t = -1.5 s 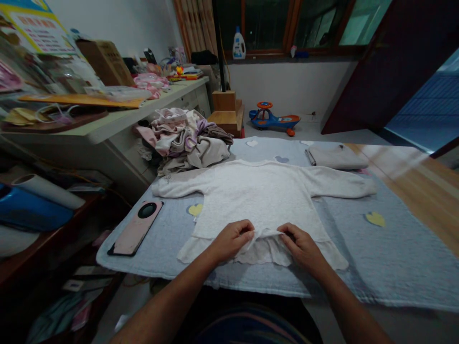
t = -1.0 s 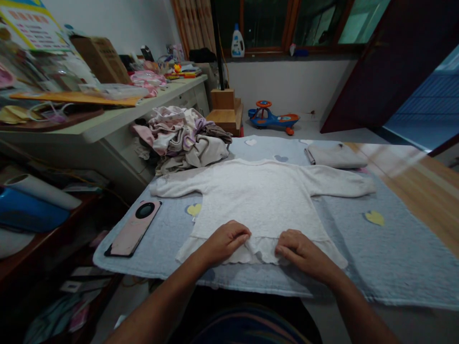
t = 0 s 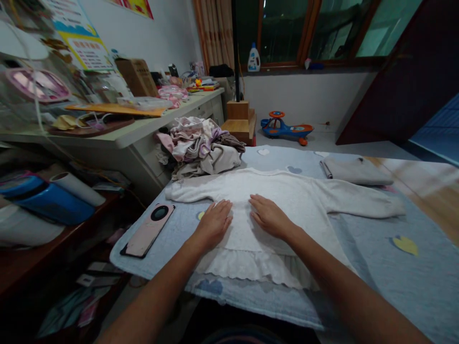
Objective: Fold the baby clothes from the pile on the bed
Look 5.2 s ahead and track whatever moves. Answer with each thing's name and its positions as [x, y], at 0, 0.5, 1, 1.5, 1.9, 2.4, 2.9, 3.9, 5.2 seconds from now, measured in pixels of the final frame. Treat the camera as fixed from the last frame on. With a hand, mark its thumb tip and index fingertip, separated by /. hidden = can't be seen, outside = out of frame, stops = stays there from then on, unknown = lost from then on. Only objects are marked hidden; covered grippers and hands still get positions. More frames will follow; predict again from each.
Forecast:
left hand: [230, 218]/[233, 206] [239, 221]/[237, 204] [203, 197]/[193, 190] [199, 183]/[191, 181] [202, 178]/[191, 172] [265, 217]/[270, 204] [215, 227]/[216, 213] [213, 240]/[212, 224] [235, 216]/[238, 213]
right hand: [254, 214]/[249, 202] [252, 214]/[247, 200] [255, 212]/[252, 198] [256, 210]/[253, 197] [259, 207]/[255, 195] [280, 185]/[280, 182] [268, 191]/[267, 188] [269, 189]/[274, 197] [297, 183]/[306, 181]

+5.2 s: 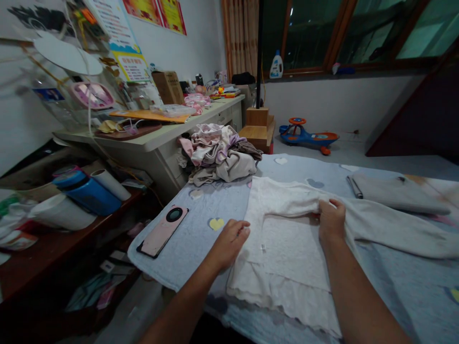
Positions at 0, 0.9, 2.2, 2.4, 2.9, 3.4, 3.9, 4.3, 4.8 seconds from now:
left hand: [247, 230]/[251, 227] [253, 219]/[258, 216] [267, 193]/[266, 185] [271, 199]/[268, 189] [281, 215]/[277, 201] [279, 204]/[275, 193] [283, 211]/[276, 194] [287, 212]/[284, 197] [270, 222]/[264, 201]
right hand: [319, 201]/[330, 199] [321, 206]/[332, 200] [327, 205]/[329, 202] [321, 200]/[329, 201] [324, 206]/[327, 204] [287, 208]/[285, 197] [313, 213]/[315, 200] [290, 212]/[293, 201] [295, 214]/[302, 202]

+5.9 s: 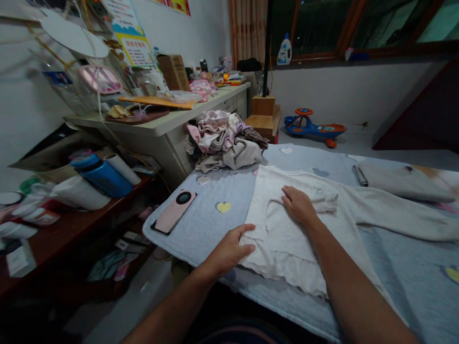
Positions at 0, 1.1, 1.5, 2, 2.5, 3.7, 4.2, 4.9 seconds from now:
left hand: [252, 248]/[255, 227] [272, 220]/[273, 211] [274, 189]/[271, 182] [277, 183]/[273, 173] [280, 184]/[274, 173] [290, 195]/[285, 182] unknown
right hand: [284, 197]/[282, 190] [284, 197]/[281, 190] [292, 196]/[291, 187] [292, 197]/[291, 188] [294, 195]/[296, 181] [297, 192]/[301, 184] [294, 195]/[304, 186] [289, 193]/[292, 185]

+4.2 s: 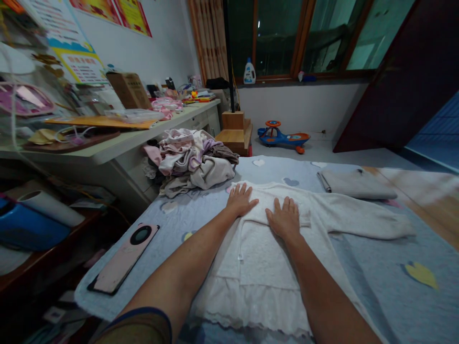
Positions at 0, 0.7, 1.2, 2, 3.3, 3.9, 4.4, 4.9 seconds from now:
right hand: [268, 210]/[277, 199] [263, 209]/[265, 199] [278, 213]/[292, 203] [309, 206]/[308, 205] [274, 216]/[273, 214] [247, 255]/[234, 242] [240, 264]/[230, 255] [238, 265]/[228, 253]

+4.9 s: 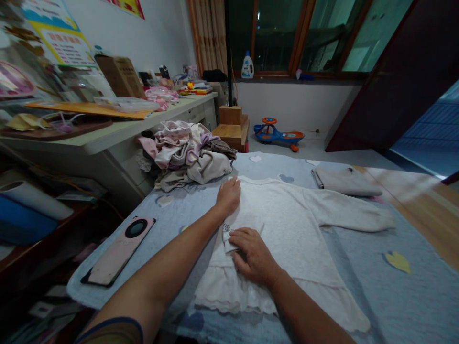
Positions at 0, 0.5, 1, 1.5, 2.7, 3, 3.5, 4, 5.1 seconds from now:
left hand: [239, 190]/[241, 183] [246, 198]/[241, 187] [245, 199]/[244, 190] [252, 214]/[251, 201] [259, 233]/[258, 212] [265, 231]/[263, 212] [252, 225]/[256, 212] [225, 255]/[231, 255] [238, 267]/[243, 270]
right hand: [236, 256]/[227, 245] [238, 256]/[228, 245] [238, 253]/[230, 250] [243, 241]/[237, 240] [304, 229]/[298, 221] [301, 232]/[295, 226] [301, 231]/[296, 226] [301, 231]/[296, 226] [354, 226]/[360, 221]

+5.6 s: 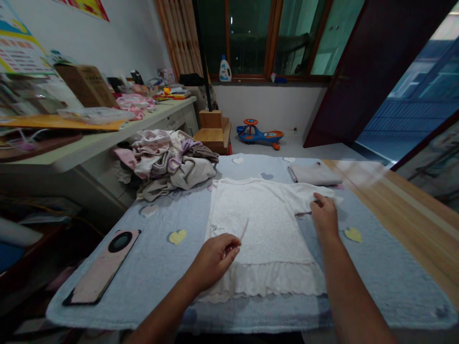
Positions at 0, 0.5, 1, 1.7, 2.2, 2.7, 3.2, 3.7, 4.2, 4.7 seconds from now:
white long-sleeved baby top: [254, 228] [253, 228] [254, 227] [250, 226] [244, 226] stops
left hand: [237, 248]/[241, 249] [279, 208]/[266, 194] [281, 208]/[274, 195] [241, 188]/[238, 183] [229, 197]/[226, 192] [227, 210]/[227, 196] [227, 203]/[215, 192] [221, 195]/[220, 192] [217, 199]/[212, 197] [216, 202]/[210, 196]

